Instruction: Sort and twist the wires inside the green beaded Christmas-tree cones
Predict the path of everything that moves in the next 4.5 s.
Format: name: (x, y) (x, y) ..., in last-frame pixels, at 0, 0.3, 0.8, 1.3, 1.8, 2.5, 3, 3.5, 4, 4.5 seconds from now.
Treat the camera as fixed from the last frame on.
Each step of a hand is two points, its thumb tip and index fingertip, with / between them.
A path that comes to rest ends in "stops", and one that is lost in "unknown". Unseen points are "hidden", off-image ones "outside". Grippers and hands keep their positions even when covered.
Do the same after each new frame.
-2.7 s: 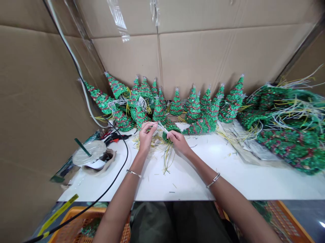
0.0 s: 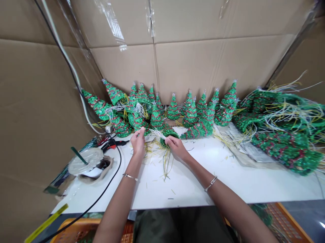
left hand: (144, 128)/(143, 132) (144, 129)/(144, 132) (155, 131)/(155, 132) (148, 130)/(149, 133) (157, 136)/(159, 134) (146, 131)/(146, 131) (157, 135)/(159, 134) (155, 134)/(155, 134) (161, 138)/(160, 134) (142, 129)/(142, 132)

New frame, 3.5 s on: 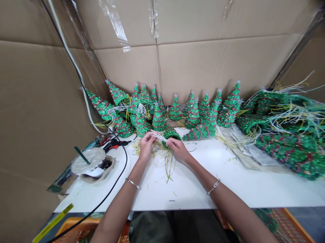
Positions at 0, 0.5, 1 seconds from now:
left hand: (156, 134)/(157, 134) (163, 138)/(162, 135) (143, 129)/(144, 132)

